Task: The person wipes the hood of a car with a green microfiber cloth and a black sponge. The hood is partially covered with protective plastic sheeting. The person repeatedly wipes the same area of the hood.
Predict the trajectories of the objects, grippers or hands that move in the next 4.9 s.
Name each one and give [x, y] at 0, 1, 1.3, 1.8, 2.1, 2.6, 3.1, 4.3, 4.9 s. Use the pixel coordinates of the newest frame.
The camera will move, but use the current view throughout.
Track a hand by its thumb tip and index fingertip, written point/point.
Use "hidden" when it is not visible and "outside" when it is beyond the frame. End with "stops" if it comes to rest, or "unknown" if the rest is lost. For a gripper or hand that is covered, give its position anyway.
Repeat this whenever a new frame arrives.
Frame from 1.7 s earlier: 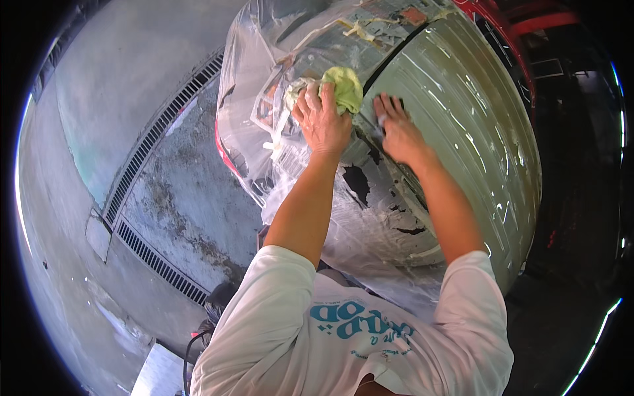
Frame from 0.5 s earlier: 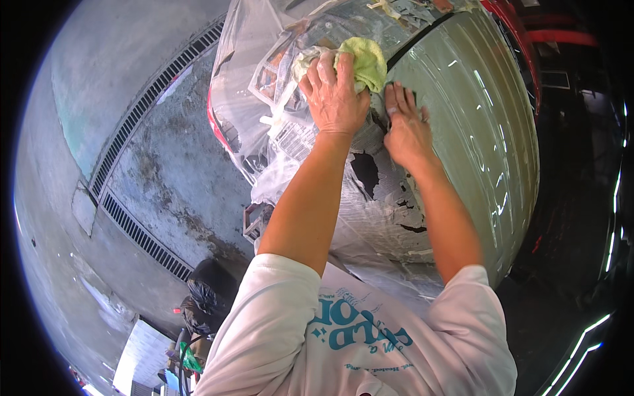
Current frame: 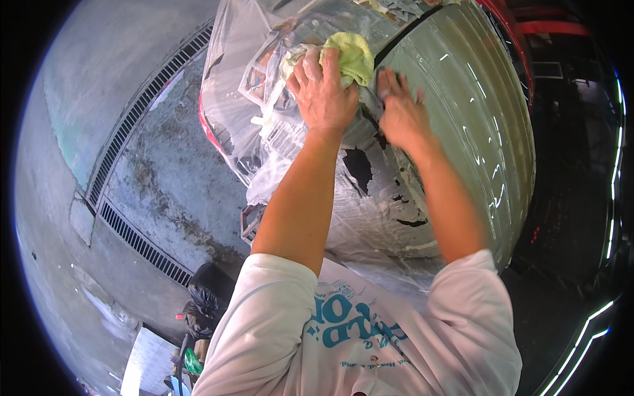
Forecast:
black sponge: [393, 85] [394, 67] [403, 64] [393, 74] [390, 84] [385, 89] [388, 83] [411, 110] [388, 81]
right hand: [391, 104]/[386, 71] [397, 83]/[386, 53] [399, 81]/[389, 53] [402, 93]/[386, 57] [396, 101]/[381, 68] [393, 117]/[374, 81] [393, 114]/[375, 81] [412, 132]/[398, 97] [399, 109]/[374, 77]

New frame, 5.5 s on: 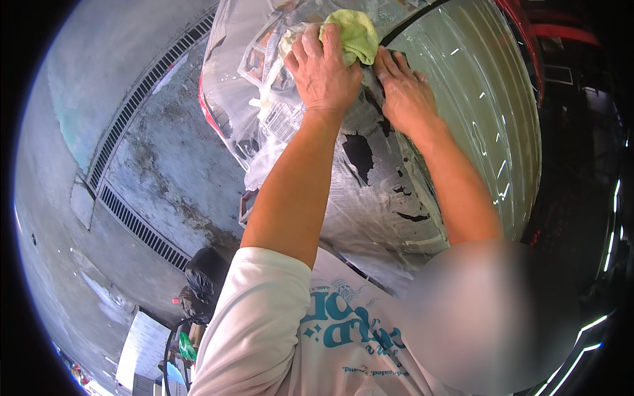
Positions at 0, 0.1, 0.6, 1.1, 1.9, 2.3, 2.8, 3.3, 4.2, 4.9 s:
green microfiber cloth: [354, 36] [352, 37] [351, 34] [348, 36] [347, 36] [351, 38] [349, 40] [348, 39] [337, 33] [345, 37]
black sponge: [395, 63] [394, 77] [395, 75] [391, 74] [389, 73] [388, 72] [409, 44] [396, 69] [444, 165] [410, 110]
left hand: [349, 60]/[333, 26] [348, 62]/[333, 26] [350, 60]/[331, 25] [348, 60]/[332, 27] [346, 60]/[329, 26] [348, 65]/[331, 29] [346, 61]/[330, 27] [344, 62]/[330, 29] [335, 56]/[320, 24] [343, 49]/[325, 17]
right hand: [394, 95]/[376, 59] [395, 100]/[377, 64] [410, 105]/[382, 70] [397, 101]/[375, 67] [394, 99]/[374, 64] [390, 97]/[373, 63] [404, 62]/[399, 31] [372, 94]/[376, 60] [429, 194]/[429, 164] [425, 145]/[399, 114]

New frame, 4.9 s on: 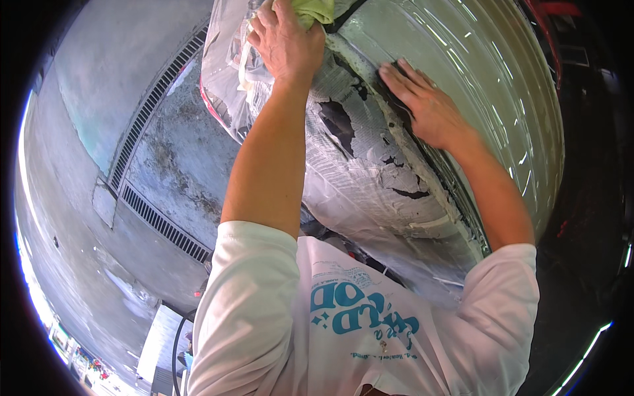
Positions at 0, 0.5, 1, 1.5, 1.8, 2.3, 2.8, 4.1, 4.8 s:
black sponge: [399, 76] [408, 81] [410, 76] [398, 63] [392, 57] [434, 116] [471, 138] [404, 62] [396, 58]
right hand: [421, 114]/[385, 81] [430, 114]/[392, 83] [434, 103]/[392, 75] [429, 97]/[386, 72] [424, 86]/[382, 65] [448, 142]/[425, 109] [479, 145]/[488, 135] [386, 69]/[411, 75] [373, 65]/[397, 69]

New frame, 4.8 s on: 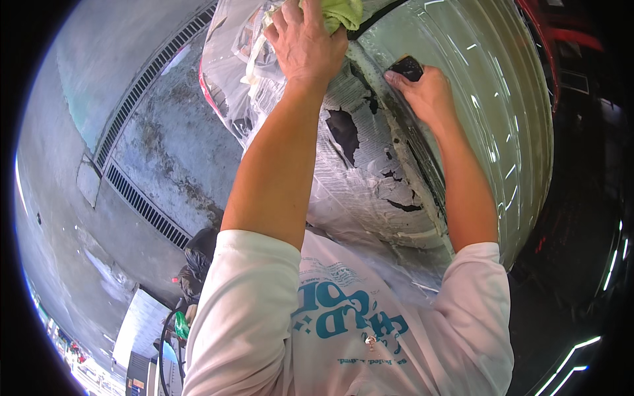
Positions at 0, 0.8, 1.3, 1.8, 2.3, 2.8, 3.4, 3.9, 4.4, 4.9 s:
green microfiber cloth: [340, 12] [341, 25] [339, 25] [338, 22] [342, 19] [336, 12] [340, 9] [328, 7] [308, 1] [309, 6]
black sponge: [406, 70] [418, 85] [407, 68] [418, 95] [423, 99] [418, 98] [422, 90] [452, 148] [414, 73] [457, 187]
left hand: [336, 27]/outside [330, 26]/outside [328, 24]/outside [327, 24]/outside [329, 26]/outside [328, 25]/outside [336, 30]/outside [327, 29]/outside [315, 17]/outside [315, 23]/outside
right hand: [383, 75]/[405, 81] [392, 86]/[413, 91] [386, 79]/[407, 80] [396, 96]/[411, 97] [401, 103]/[416, 105] [397, 104]/[415, 107] [400, 94]/[413, 97] [436, 152]/[448, 158] [404, 73]/[407, 60] [452, 194]/[461, 184]

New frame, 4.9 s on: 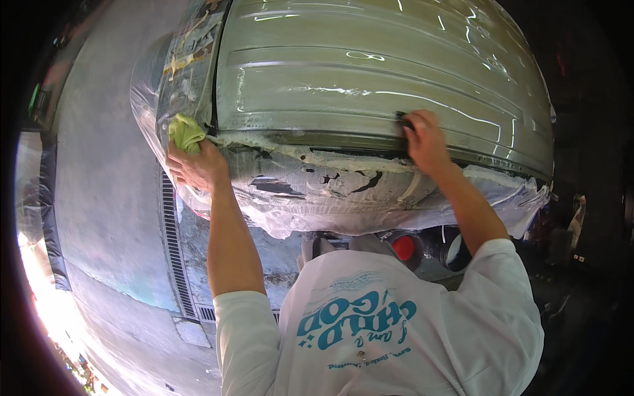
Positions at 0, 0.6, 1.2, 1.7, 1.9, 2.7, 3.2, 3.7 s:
green microfiber cloth: [185, 133] [181, 132] [170, 135] [229, 129] [224, 124] [228, 126] stops
black sponge: [406, 122] [438, 128] [391, 117] [375, 116] [329, 107] [335, 111] [458, 107] [397, 114]
left hand: [200, 136]/[171, 141] [195, 134]/[167, 140] [181, 137]/[153, 142] [240, 139]/[213, 134] [235, 134]/[208, 129] [239, 138]/[211, 128] stops
right hand: [408, 131]/[405, 117] [442, 131]/[438, 118] [391, 129]/[385, 118] [364, 125]/[360, 123] [307, 115]/[307, 113] [315, 122]/[309, 118] [457, 104]/[453, 94] [393, 118]/[395, 111]

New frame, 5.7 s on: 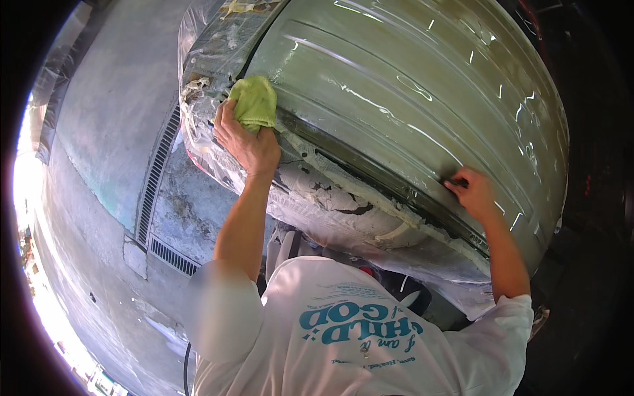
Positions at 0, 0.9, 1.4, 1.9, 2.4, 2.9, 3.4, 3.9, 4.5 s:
green microfiber cloth: [254, 102] [247, 104] [252, 98] [249, 96] [245, 98] [243, 90] [238, 90] [222, 89] [207, 83]
black sponge: [457, 182] [464, 188] [296, 73] [460, 199] [397, 163] [335, 93] [486, 222] [471, 212] [478, 218]
left hand: [259, 117]/[233, 98] [256, 117]/[225, 104] [260, 113]/[231, 98] [257, 111]/[229, 96] [255, 111]/[225, 98] [250, 100]/[223, 90] [247, 100]/[217, 89] [232, 95]/[204, 87] [220, 87]/[191, 81]
right hand: [449, 184]/[456, 180] [445, 178]/[452, 173] [297, 87]/[304, 73] [451, 194]/[462, 174] [384, 178]/[383, 148] [299, 120]/[298, 90] [479, 225]/[486, 206] [452, 226]/[455, 203] [462, 229]/[465, 212]

